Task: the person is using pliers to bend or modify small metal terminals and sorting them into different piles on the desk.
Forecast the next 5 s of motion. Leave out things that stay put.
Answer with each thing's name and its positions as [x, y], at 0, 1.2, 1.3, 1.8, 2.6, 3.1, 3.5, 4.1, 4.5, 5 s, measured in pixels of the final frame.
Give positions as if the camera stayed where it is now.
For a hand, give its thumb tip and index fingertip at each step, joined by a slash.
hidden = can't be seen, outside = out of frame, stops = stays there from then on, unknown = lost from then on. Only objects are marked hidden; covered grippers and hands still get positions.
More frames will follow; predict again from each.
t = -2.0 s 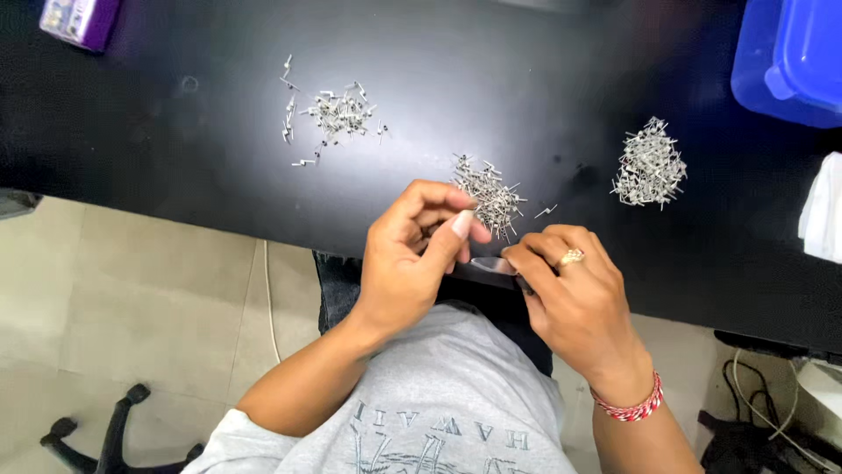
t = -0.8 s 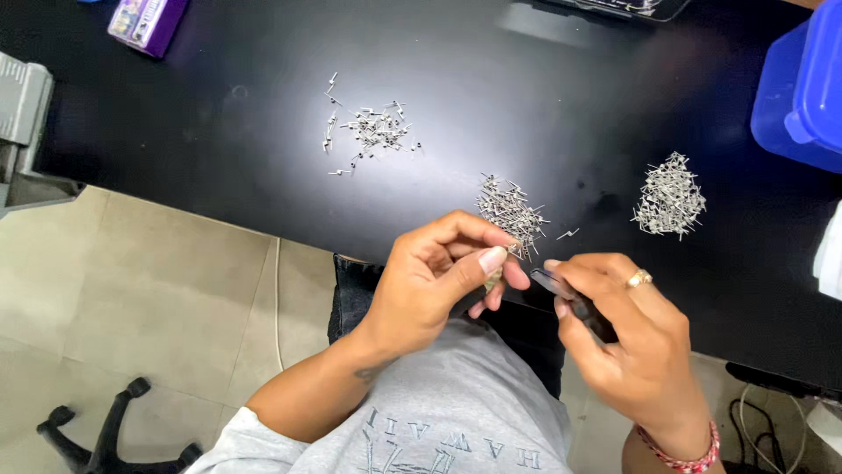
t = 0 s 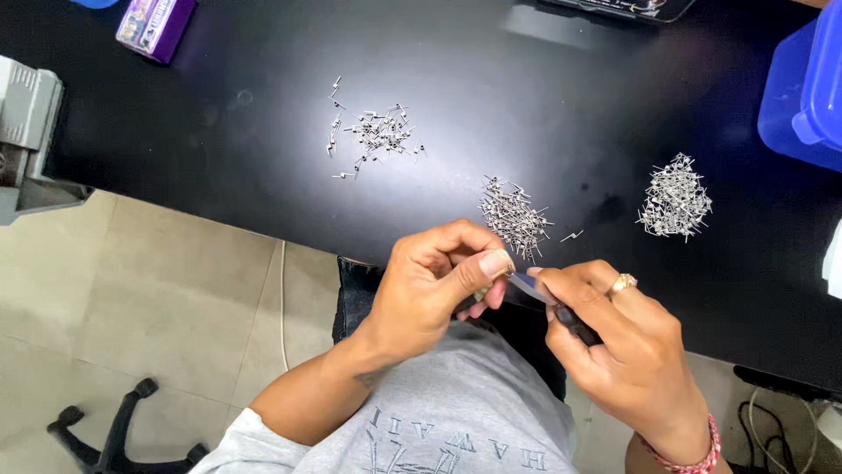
black-handled pliers: [558, 308] [566, 313] [562, 316] [555, 359] [618, 266] [616, 263] [607, 289] [596, 295] [595, 304] [563, 290]
black-handled pin tool: [474, 295] [466, 287] [461, 290] [430, 323] [346, 188] [472, 263] [501, 284] [501, 285] [484, 280] [484, 287]
small metal terminal: [509, 270] [509, 290] [507, 294] [485, 347] [441, 175] [419, 90] stops
small metal terminal: [572, 236] [572, 236] [572, 236] [572, 236] [572, 236] [566, 246] [543, 281] [540, 280] [508, 245] [512, 255]
left hand: [501, 256]/[500, 271] [503, 296]/[502, 284] [503, 298]/[501, 289] [481, 332]/[484, 332] [369, 151]/[356, 162] [501, 264]/[517, 246] [530, 290]/[523, 262] [531, 288]/[529, 261] [496, 252]/[504, 247] [500, 261]/[506, 256]
right hand: [558, 305]/[539, 279] [577, 313]/[551, 277] [567, 313]/[546, 278] [551, 346]/[530, 318] [611, 263]/[610, 253] [575, 254]/[587, 244] [563, 281]/[576, 272] [553, 284]/[564, 274] [573, 297]/[563, 273] [556, 287]/[541, 262]

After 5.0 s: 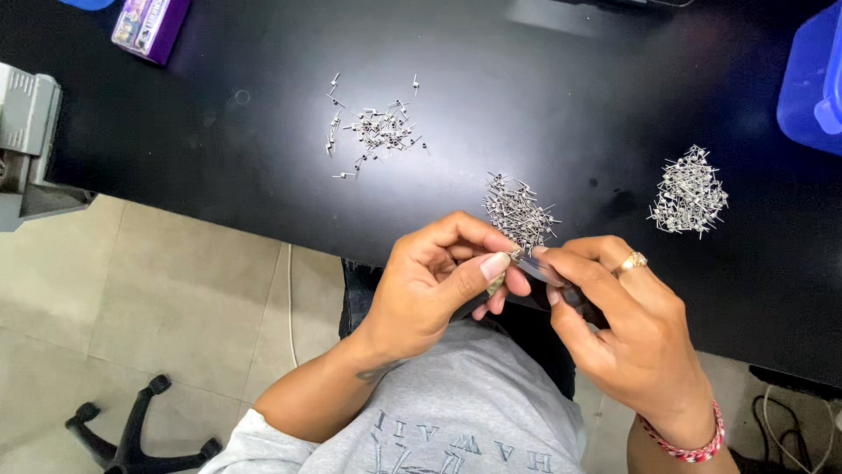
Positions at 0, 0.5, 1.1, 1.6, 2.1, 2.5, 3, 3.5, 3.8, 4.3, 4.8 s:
black-handled pliers: [568, 290] [566, 293] [565, 302] [580, 308] [562, 307] [558, 340] [552, 352] [593, 244] [516, 228] [529, 237] [662, 274]
black-handled pin tool: [485, 288] [465, 267] [461, 293] [485, 302] [457, 286] [443, 305] [430, 335] [332, 181] [370, 191] [371, 245] [441, 255]
pile of small metal terminals: [518, 212] [518, 212] [518, 212] [518, 212] [518, 212] [518, 212] [518, 212] [518, 212] [512, 209] [511, 225] [541, 235]
small metal terminal: [514, 254] [511, 252] [508, 266] [513, 272] [507, 282] [499, 318] [482, 354] hidden hidden hidden hidden
left hand: [501, 261]/[508, 255] [512, 270]/[499, 244] [500, 283]/[499, 274] [502, 275]/[501, 276] [497, 290]/[494, 279] [490, 315]/[482, 312] [474, 347]/[482, 338] [353, 135]/[343, 147] [374, 148]/[384, 163] [410, 242]/[412, 245] [450, 252]/[466, 218]
right hand: [561, 286]/[544, 261] [561, 291]/[545, 258] [562, 300]/[543, 272] [571, 302]/[555, 275] [565, 306]/[543, 271] [562, 317]/[532, 297] [556, 336]/[525, 322] [593, 256]/[579, 230] [543, 237]/[517, 225] [552, 243]/[521, 231] [647, 261]/[642, 252]

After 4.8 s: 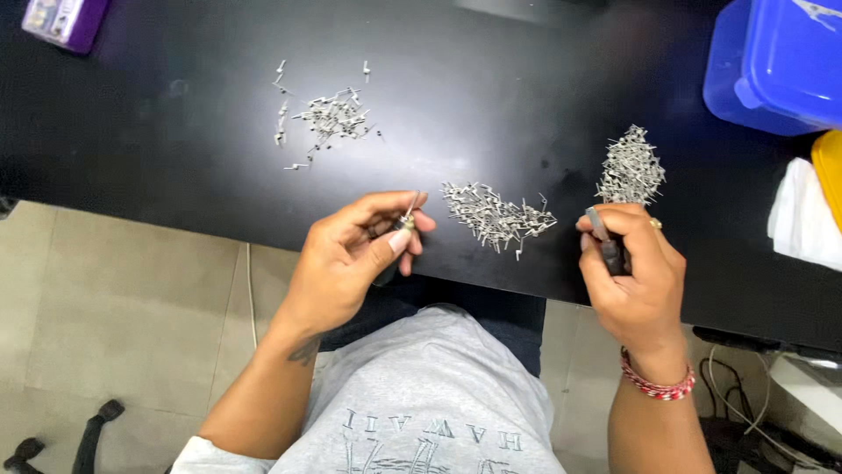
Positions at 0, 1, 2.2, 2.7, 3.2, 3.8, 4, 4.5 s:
black-handled pliers: [608, 245] [575, 250] [551, 285] [529, 271] [528, 273] [528, 284] [528, 291] [534, 292]
black-handled pin tool: [399, 240] [442, 262] [446, 273] [447, 277] [429, 252] [427, 285] [442, 293] [453, 292]
small metal terminal: hidden hidden [476, 231] [478, 240] [470, 234] [474, 248] [473, 258] [476, 264]
left hand: [407, 236]/[421, 201] [479, 259]/[492, 236] [465, 240]/[473, 234] [467, 248]/[482, 234] [466, 250]/[464, 222] [471, 262]/[465, 247] [469, 276]/[451, 270] [465, 266]/[472, 263]
right hand: [594, 234]/[589, 226] [563, 236]/[559, 236] [536, 282]/[523, 259] [519, 269]/[506, 250] [519, 283]/[510, 246] [522, 285]/[507, 257] [522, 296]/[502, 264] [530, 293]/[510, 265]

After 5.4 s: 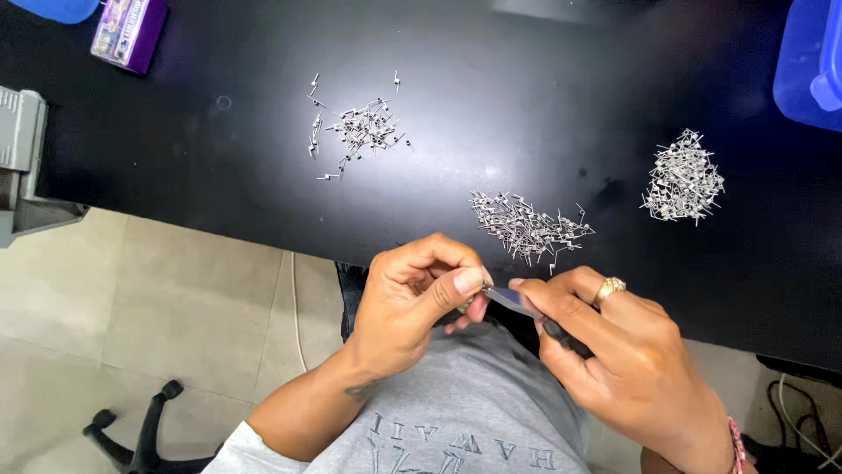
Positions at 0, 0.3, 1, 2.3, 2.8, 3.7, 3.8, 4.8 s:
black-handled pliers: [545, 321] [554, 317] [559, 316] [552, 343] [653, 269] [638, 278] [631, 283] [574, 295]
black-handled pin tool: [458, 308] [446, 304] [447, 295] [397, 365] [319, 187] [510, 292] [510, 291] [487, 290]
small metal terminal: [485, 284] [492, 280] [484, 292] [444, 376] [425, 255] [401, 100] stops
small metal terminal: hidden hidden hidden hidden hidden [561, 287] [558, 287] [519, 256]
left hand: [477, 274]/[476, 285] [487, 300]/[484, 284] [485, 298]/[485, 273] [446, 368]/[439, 354] [328, 152]/[320, 153] [537, 293]/[553, 272] [539, 294]/[550, 272] [499, 266]/[511, 257]
right hand: [546, 317]/[524, 292] [547, 311]/[532, 288] [562, 315]/[538, 285] [543, 350]/[520, 324] [633, 257]/[636, 249] [575, 292]/[603, 275] [570, 292]/[597, 276] [563, 294]/[552, 265]

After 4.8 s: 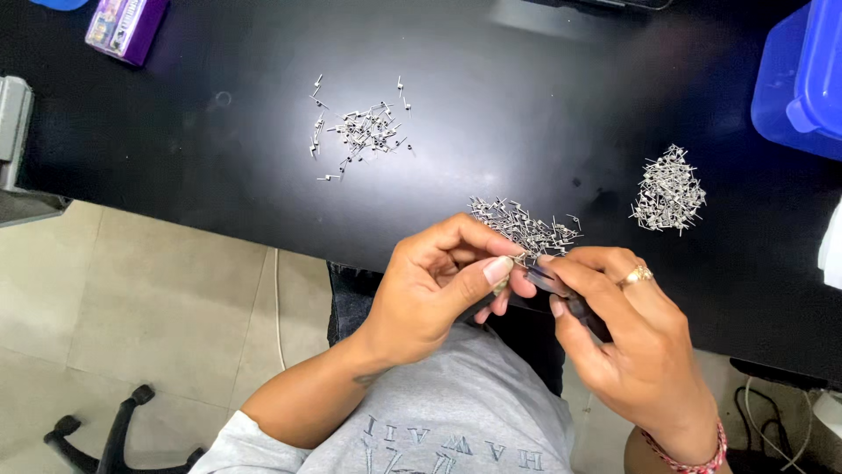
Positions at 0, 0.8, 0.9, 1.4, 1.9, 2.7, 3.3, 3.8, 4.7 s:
black-handled pliers: [571, 296] [566, 298] [564, 297] [558, 305] [561, 309] [575, 313] [551, 335] [639, 275] [635, 255]
black-handled pin tool: [491, 290] [467, 276] [461, 290] [464, 282] [466, 285] [471, 303] [441, 305] [350, 229] [498, 283]
small metal terminal: [521, 258] [511, 255] [511, 256] [506, 268] [507, 270] [501, 277] [496, 318] hidden hidden
left hand: [504, 267]/[514, 259] [504, 268]/[499, 250] [500, 266]/[500, 259] [508, 286]/[493, 263] [509, 294]/[498, 262] [494, 283]/[498, 242] [488, 319]/[481, 315] [405, 215]/[386, 204] [531, 281]/[543, 263]
right hand: [560, 295]/[551, 268] [554, 301]/[546, 269] [556, 300]/[544, 267] [550, 309]/[534, 281] [553, 311]/[540, 282] [574, 311]/[553, 277] [553, 315]/[528, 295] [623, 266]/[625, 257] [574, 281]/[601, 250]

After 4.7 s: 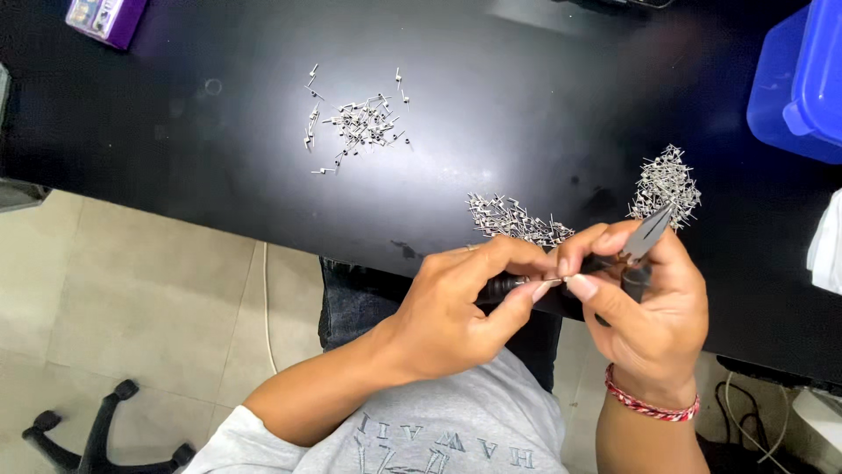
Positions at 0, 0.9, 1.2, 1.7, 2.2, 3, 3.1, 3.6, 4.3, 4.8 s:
black-handled pliers: [638, 259] [595, 270] [622, 283] [594, 300] [570, 294] [568, 297] [565, 298] [569, 308] stops
black-handled pin tool: [501, 286] [507, 285] [494, 279] [465, 267] [477, 292] [489, 296] [490, 298] [468, 280] [467, 295] [474, 283]
small metal terminal: [562, 278] [541, 280] [540, 270] [524, 251] [521, 259] [521, 266] stops
left hand: [534, 283]/[547, 266] [526, 281]/[541, 260] [524, 275]/[534, 251] [511, 261]/[522, 243] [511, 268]/[522, 245] [510, 267]/[522, 262] [509, 270]/[522, 266] [513, 278]/[523, 252] [514, 281]/[528, 259] [517, 287]/[526, 256]
right hand: [577, 284]/[605, 254] [551, 277]/[561, 256] [582, 284]/[590, 272] [570, 298]/[565, 282] [563, 292]/[549, 266] [563, 297]/[548, 273] [563, 301]/[544, 272] [569, 311]/[551, 276] stops

